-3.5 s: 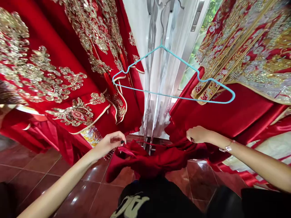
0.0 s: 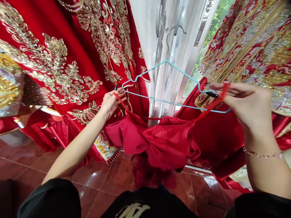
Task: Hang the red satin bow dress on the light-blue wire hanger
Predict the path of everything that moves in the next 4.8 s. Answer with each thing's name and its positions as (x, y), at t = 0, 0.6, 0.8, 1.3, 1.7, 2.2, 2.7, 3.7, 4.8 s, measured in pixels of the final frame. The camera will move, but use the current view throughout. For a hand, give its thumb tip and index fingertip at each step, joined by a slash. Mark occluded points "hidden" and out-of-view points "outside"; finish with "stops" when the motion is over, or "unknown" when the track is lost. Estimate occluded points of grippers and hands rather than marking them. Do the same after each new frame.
red satin bow dress: (154, 145) (148, 143) (149, 145) (148, 147) (150, 147) (153, 144) (156, 146) (161, 144) (161, 140)
left hand: (119, 88)/(123, 90) (119, 82)/(123, 89) (124, 78)/(128, 85) (109, 87)/(116, 89) (136, 79)/(134, 86) (120, 122)/(125, 122) (127, 144)/(124, 148) (111, 137)/(112, 130) (110, 131)/(105, 131)
right hand: (215, 93)/(214, 87) (213, 82)/(217, 79) (208, 84)/(212, 84) (205, 85)/(209, 88) (205, 88)/(207, 91) (210, 111)/(220, 100) (187, 134)/(187, 132) (206, 132)/(220, 118) (204, 98)/(224, 56)

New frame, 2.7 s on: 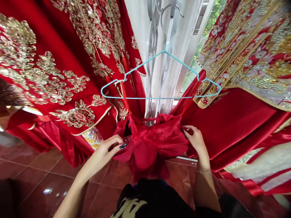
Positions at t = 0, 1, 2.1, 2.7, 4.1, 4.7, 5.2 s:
red satin bow dress: (152, 144) (157, 144) (156, 141) (146, 138) (149, 137) (157, 140) (155, 140)
left hand: (122, 144)/(119, 149) (104, 138)/(104, 131) (102, 131)/(98, 132) (96, 86)/(82, 75) (97, 76)/(100, 91) (135, 54)/(124, 67) (134, 87)/(139, 65)
right hand: (185, 130)/(184, 127) (204, 128)/(219, 114) (202, 93)/(228, 43) (200, 89)/(200, 84) (217, 94)/(225, 89) (209, 62)/(218, 53) (184, 90)/(190, 65)

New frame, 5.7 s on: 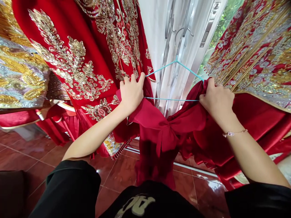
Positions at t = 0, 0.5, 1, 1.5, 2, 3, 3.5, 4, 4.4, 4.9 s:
red satin bow dress: (165, 132) (166, 122) (164, 138) (167, 143) (166, 146) (161, 142) (159, 143) (160, 155) (154, 158) (162, 161)
light-blue wire hanger: (176, 84) (173, 83) (187, 77) (187, 77) (190, 75) (190, 86) stops
left hand: (140, 86)/(144, 74) (124, 71)/(125, 66) (117, 98)/(126, 95) (144, 104)/(150, 102) (153, 100)/(154, 101) (146, 82)/(148, 85) unknown
right hand: (205, 94)/(209, 85) (219, 87)/(220, 88) (211, 114)/(227, 99) (206, 126)/(214, 118) (203, 128)/(208, 120) (202, 127)/(209, 119) (199, 129)/(204, 121) (190, 132)/(195, 124) (177, 138)/(181, 129) (180, 140)/(184, 132)

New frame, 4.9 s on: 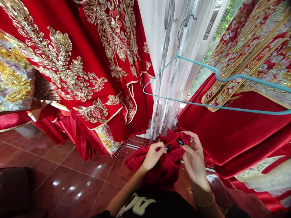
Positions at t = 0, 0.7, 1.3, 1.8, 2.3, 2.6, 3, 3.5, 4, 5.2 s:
red satin bow dress: (161, 163) (156, 168) (167, 163) (174, 159) (164, 152) (157, 150) (153, 149) (152, 142) (156, 145) (161, 140)
light-blue wire hanger: (191, 84) (191, 84) (191, 84) (191, 84) (170, 81) (168, 82) (173, 82) (175, 82) (174, 83) (170, 80)
left hand: (169, 145)/(164, 153) (168, 147)/(163, 159) (119, 144)/(122, 138) (120, 142)/(116, 133) (119, 145)/(118, 136) (121, 148)/(122, 139) (122, 119)/(122, 107) (129, 93)/(135, 83) (127, 70)/(126, 79) (131, 140)/(124, 143)
right hand: (180, 143)/(184, 133) (170, 140)/(165, 135) unknown

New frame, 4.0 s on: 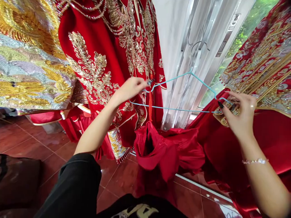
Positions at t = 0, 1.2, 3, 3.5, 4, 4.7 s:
red satin bow dress: (166, 154) (170, 150) (173, 148) (180, 143) (183, 147) (177, 141)
left hand: (145, 83)/(143, 90) (142, 145)/(135, 148) (129, 102)/(121, 99) (145, 89)/(139, 87) (152, 94)/(150, 92) (140, 122)/(142, 115)
right hand: (221, 106)/(228, 95) (206, 148)/(208, 151) unknown

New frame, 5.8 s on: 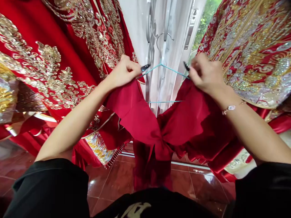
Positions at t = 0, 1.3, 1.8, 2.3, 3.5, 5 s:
red satin bow dress: (158, 133) (156, 132) (153, 123) (155, 138) (160, 157) (158, 160)
left hand: (147, 73)/(132, 79) (123, 88)/(123, 90) (103, 83)/(108, 84) (107, 113)/(115, 112) (129, 133)/(130, 134) (161, 147)/(164, 145)
right hand: (186, 70)/(187, 67) (193, 90)/(195, 92) (199, 85)/(199, 89) (204, 107)/(207, 104) (190, 137)/(194, 135) (170, 140)/(176, 134)

